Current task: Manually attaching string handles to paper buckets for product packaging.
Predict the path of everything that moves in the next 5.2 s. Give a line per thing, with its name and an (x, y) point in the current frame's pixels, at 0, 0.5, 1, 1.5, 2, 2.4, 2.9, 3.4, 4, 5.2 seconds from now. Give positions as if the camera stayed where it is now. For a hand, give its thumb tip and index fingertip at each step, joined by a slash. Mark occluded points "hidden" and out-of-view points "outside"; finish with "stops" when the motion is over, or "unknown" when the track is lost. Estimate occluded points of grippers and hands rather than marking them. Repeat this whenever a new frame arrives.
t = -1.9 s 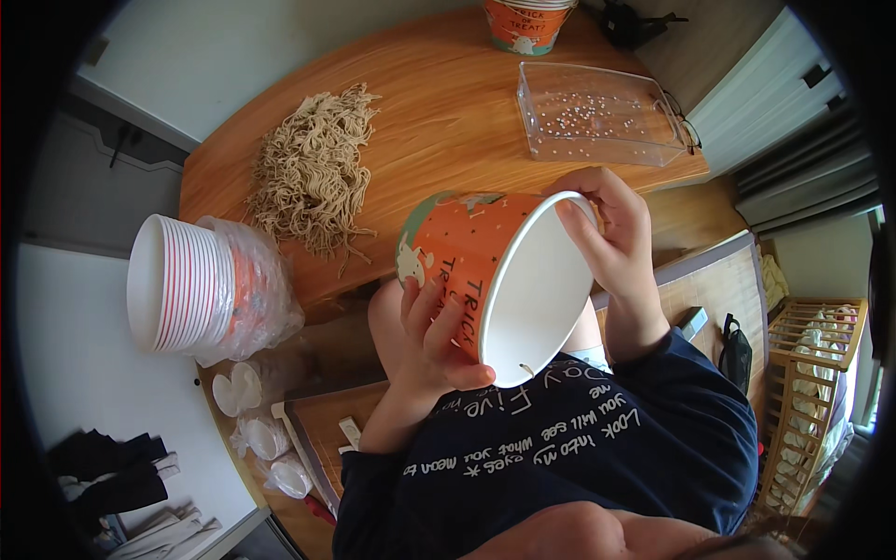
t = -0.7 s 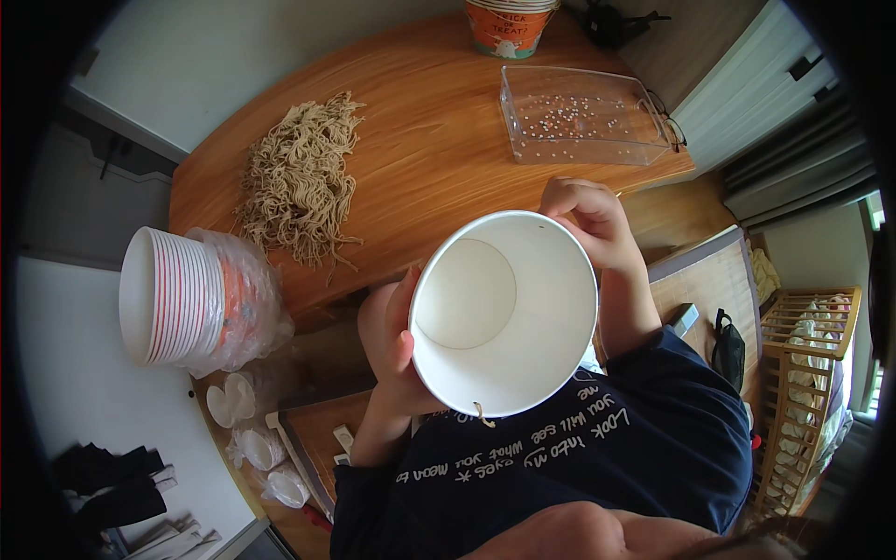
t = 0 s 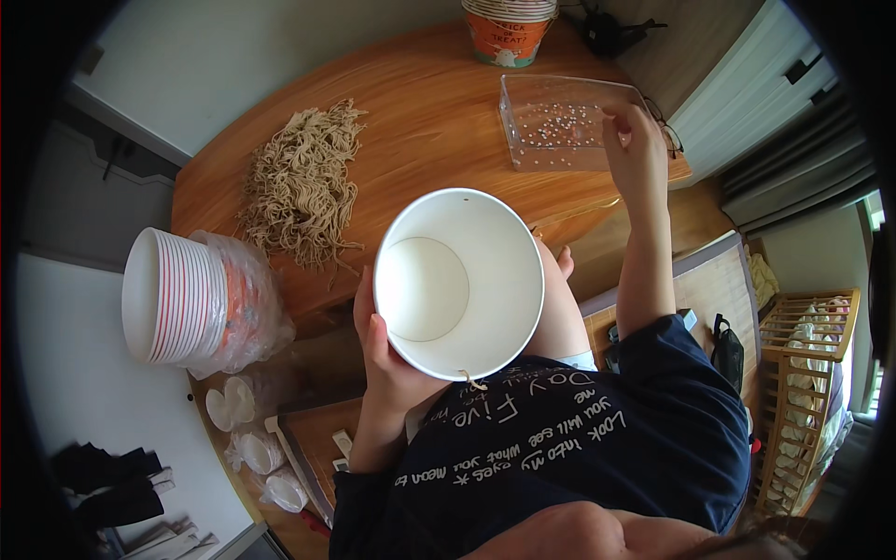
orange paper bucket with white interior: (456, 286) (421, 257) (477, 332) (451, 204) stops
piece of tan twine: (472, 382) (485, 346) (485, 314) (510, 214) (497, 213) (520, 224) (504, 228) (505, 238) (522, 222) (520, 212)
left hand: (475, 351)/(371, 314) (460, 314)/(357, 321) (387, 270)/(453, 257) (384, 320)/(387, 312) (479, 310)/(515, 275) (409, 334)/(434, 337) (471, 291)/(504, 274) (402, 310)/(423, 322) (472, 317)/(489, 339) (457, 286)/(466, 296)
right hand: (605, 122)/(605, 118) (536, 381)/(528, 378) (558, 267)/(553, 273) (536, 227)/(526, 240) (527, 265)/(506, 253) (544, 257)/(538, 264) (545, 281)/(519, 279) (523, 281)/(509, 274) (503, 324)/(503, 273) (511, 310)/(519, 271)

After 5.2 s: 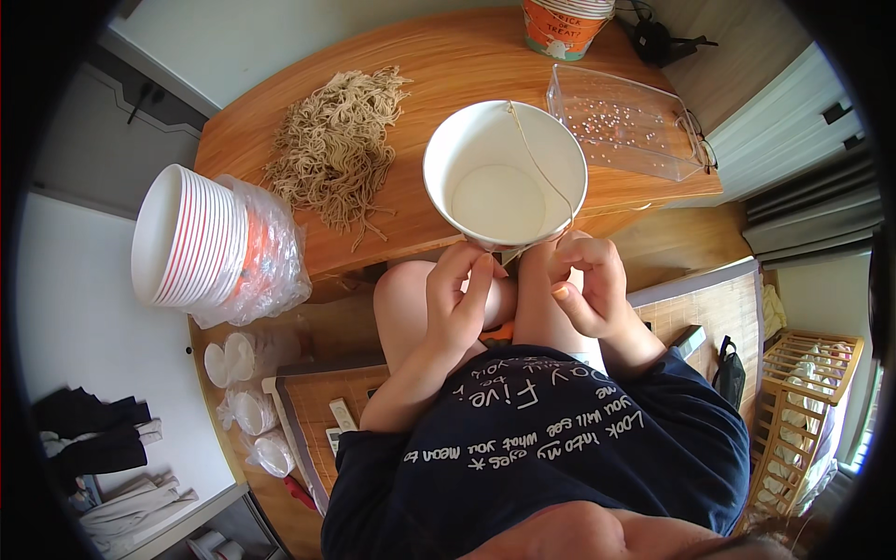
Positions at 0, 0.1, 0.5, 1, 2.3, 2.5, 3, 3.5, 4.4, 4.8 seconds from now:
piece of tan twine: (563, 197) (562, 198) (563, 198) (563, 196) (525, 139) (524, 139) (561, 197) (571, 207) (555, 211) (559, 213)
left hand: (488, 262)/(495, 274) (491, 262)/(499, 271) (490, 256)/(499, 261) (507, 256)/(515, 256) (503, 247)/(513, 254) (507, 253)/(508, 251) (496, 272)/(502, 266) (515, 297)/(502, 287) (528, 321)/(514, 321) (528, 310)/(520, 294)
right hand: (542, 292)/(555, 254) (541, 292)/(553, 256) (541, 289)/(551, 257) (555, 260)/(570, 241) (517, 231)/(491, 218) (515, 229)/(496, 216) (541, 264)/(546, 251) (547, 258)/(554, 249) (546, 267)/(567, 220) (567, 252)/(592, 217)

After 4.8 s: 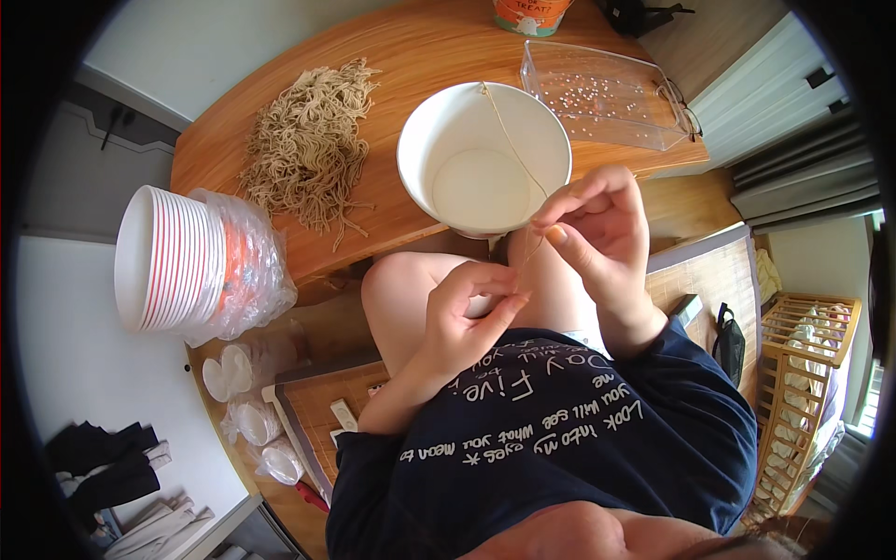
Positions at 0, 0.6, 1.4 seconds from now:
piece of tan twine: (542, 192) (541, 216) (538, 212)
left hand: (519, 295)/(509, 279) (483, 310)/(476, 302) (488, 287)/(492, 309)
right hand: (554, 232)/(577, 193) (534, 281)/(536, 269) (525, 299)/(533, 276)

